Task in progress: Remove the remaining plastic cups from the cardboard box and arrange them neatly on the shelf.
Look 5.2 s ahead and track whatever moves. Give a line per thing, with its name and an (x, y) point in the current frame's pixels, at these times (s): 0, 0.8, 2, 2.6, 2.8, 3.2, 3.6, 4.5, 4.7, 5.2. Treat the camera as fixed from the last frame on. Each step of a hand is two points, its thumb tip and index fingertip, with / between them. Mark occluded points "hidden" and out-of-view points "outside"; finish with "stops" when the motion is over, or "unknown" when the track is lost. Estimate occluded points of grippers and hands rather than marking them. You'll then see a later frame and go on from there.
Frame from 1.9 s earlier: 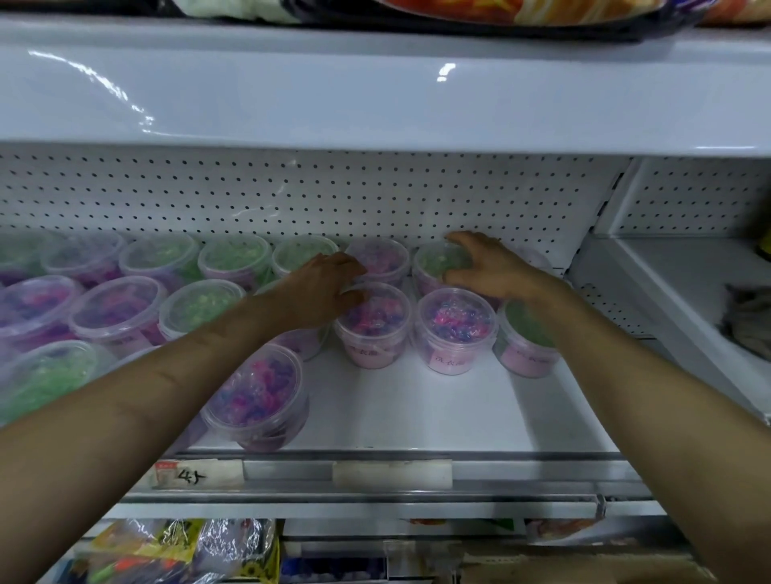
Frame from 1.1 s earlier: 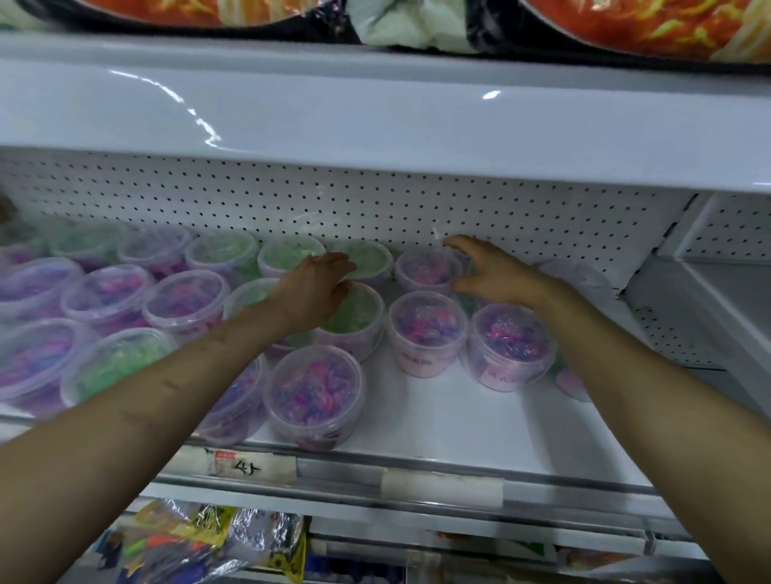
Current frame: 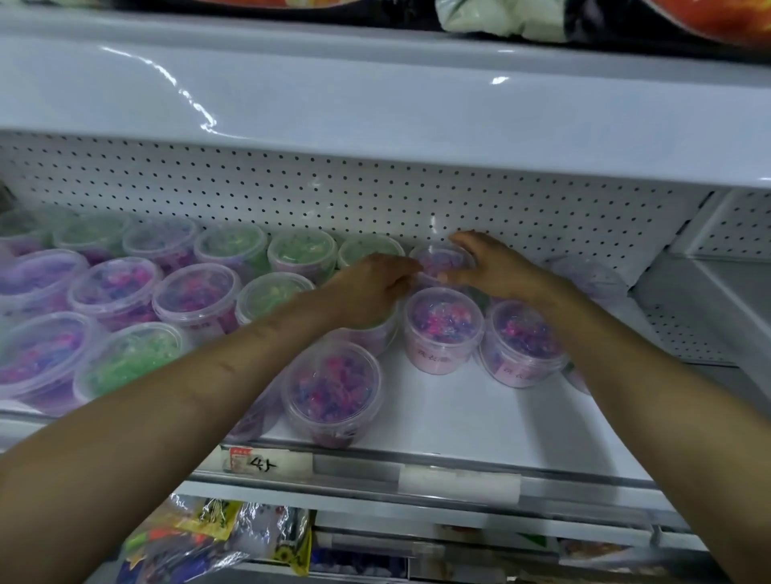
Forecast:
clear lidded cup with pink and purple contents: (440, 263) (441, 271) (439, 269) (439, 267) (440, 266) (439, 267) (440, 266) (422, 266) stops
left hand: (399, 283)/(406, 277) (414, 283)/(415, 266) (387, 278)/(405, 262) (388, 282)/(404, 256) (386, 280)/(405, 255) (389, 281)/(407, 259) (390, 284)/(407, 256) (308, 250)/(325, 222) (282, 258)/(296, 229) (244, 258)/(259, 235)
right hand: (436, 280)/(447, 250) (477, 265)/(462, 257) (455, 292)/(456, 249) (457, 283)/(454, 250) (455, 286)/(456, 244) (454, 289)/(455, 244) (458, 284)/(457, 245) (429, 265)/(432, 228) (400, 267)/(401, 235) (352, 264)/(355, 235)

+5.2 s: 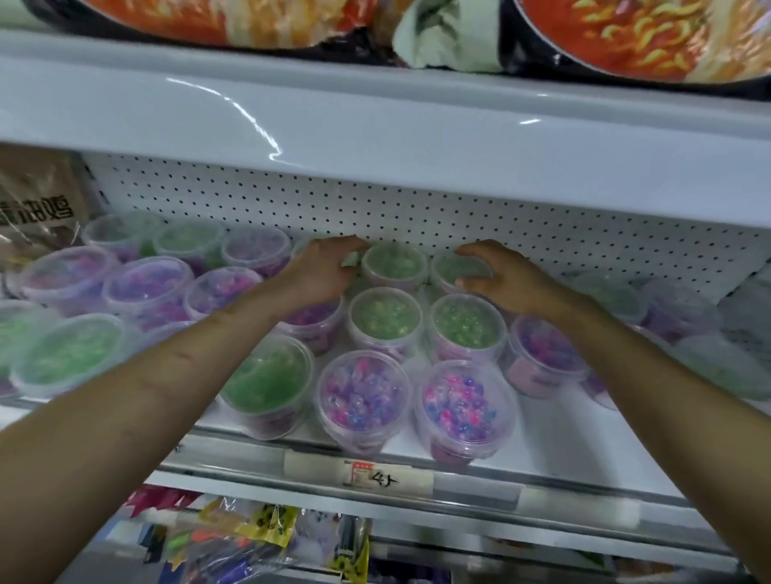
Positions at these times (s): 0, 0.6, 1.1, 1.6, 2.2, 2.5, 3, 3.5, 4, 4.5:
clear lidded cup with pink and blue contents: (148, 290) (148, 290) (148, 290) (148, 290) (148, 290) (148, 290) (148, 290) (230, 299) stops
left hand: (361, 274)/(373, 251) (274, 266)/(292, 245) (278, 269)/(296, 255) (278, 270)/(304, 262) (280, 263)/(299, 243) (277, 263)/(299, 238) (267, 292)/(286, 261) (192, 305)/(224, 261) (188, 309)/(223, 260) (192, 300)/(219, 253)
right hand: (459, 282)/(457, 253) (382, 282)/(379, 255) (389, 282)/(408, 260) (361, 271)/(370, 240) (334, 275)/(343, 241) (334, 276)/(347, 244) (310, 306)/(325, 261) (243, 305)/(250, 257) (221, 319)/(232, 254) (212, 322)/(245, 251)

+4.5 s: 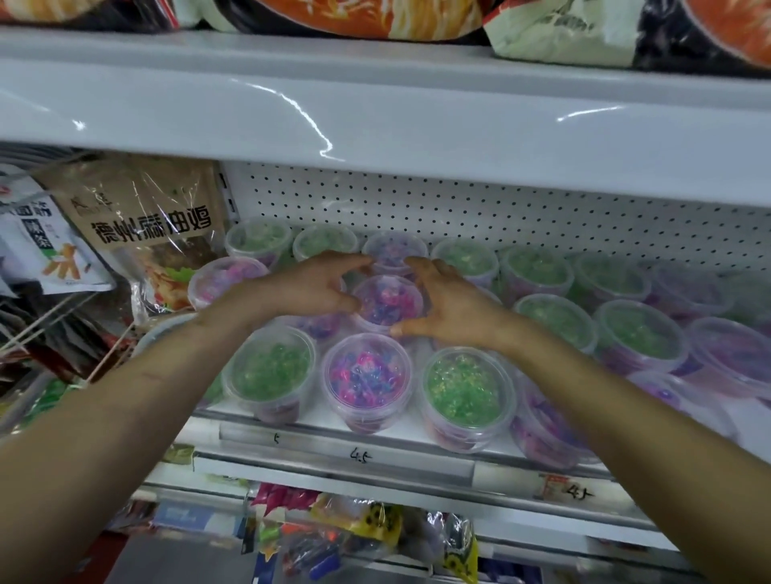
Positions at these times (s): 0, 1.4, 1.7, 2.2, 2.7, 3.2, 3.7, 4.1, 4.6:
clear lidded cup with blue and purple contents: (316, 326) (316, 326) (316, 326) (316, 326) (301, 296) (303, 297) (308, 294) stops
left hand: (365, 309)/(373, 260) (370, 323)/(381, 285) (378, 325)/(361, 287) (368, 327)/(373, 277) (299, 321)/(312, 274) (295, 320)/(320, 270) (306, 312)/(319, 260) (303, 318)/(314, 258) (300, 316)/(309, 258)
right hand: (391, 331)/(406, 258) (405, 331)/(410, 269) (403, 330)/(410, 269) (406, 333)/(412, 271) (392, 331)/(396, 266) (399, 329)/(401, 264) (394, 326)/(399, 257) (383, 325)/(386, 261) (382, 327)/(386, 262)

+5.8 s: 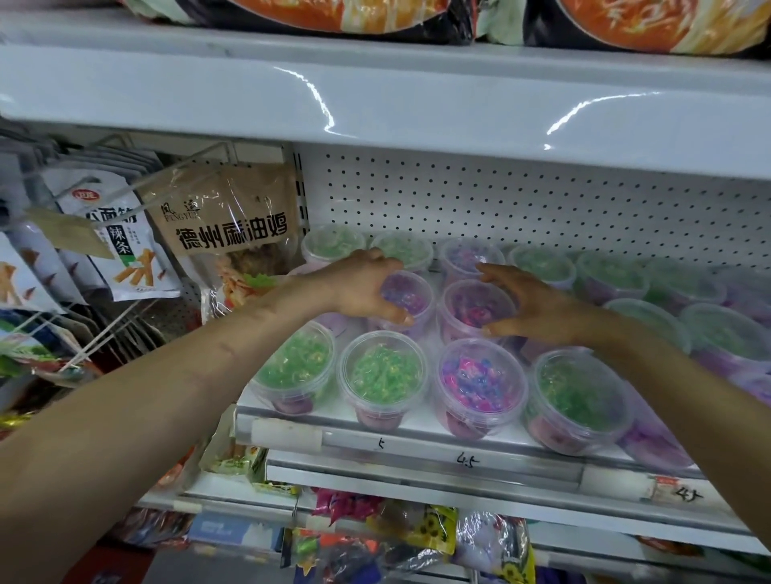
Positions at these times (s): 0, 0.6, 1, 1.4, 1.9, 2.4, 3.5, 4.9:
left hand: (408, 320)/(399, 263) (399, 320)/(400, 266) (399, 319)/(401, 260) (406, 261)/(400, 229) (407, 269)/(394, 235) (453, 258)/(445, 223) (550, 283)/(544, 255) (692, 353)/(658, 297)
right hand: (483, 332)/(478, 266) (477, 334)/(478, 266) (479, 331)/(478, 266) (497, 270)/(503, 239) (491, 273)/(498, 250) (560, 273)/(560, 253) (639, 291)/(636, 264) outside/(754, 307)

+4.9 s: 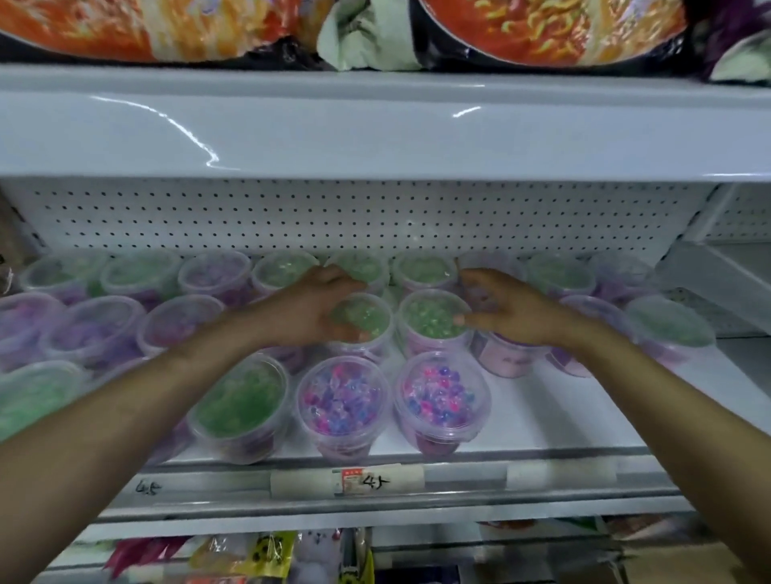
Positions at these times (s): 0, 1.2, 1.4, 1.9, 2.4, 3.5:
pink-labelled cup with purple contents: (590, 334) (590, 334) (608, 330) (596, 328) stops
clear lidded cup with green contents: (669, 328) (669, 328) (668, 328) (668, 329) (667, 330) (653, 328)
left hand: (365, 338)/(366, 286) (458, 344)/(451, 281) (501, 344)/(496, 284) (530, 346)/(517, 291) (565, 352)/(547, 299) (589, 347)/(579, 318)
right hand: (449, 320)/(451, 285) (551, 348)/(555, 283) (594, 362)/(587, 297) (588, 354)/(600, 290) (670, 346)/(690, 296) (663, 343)/(689, 298)

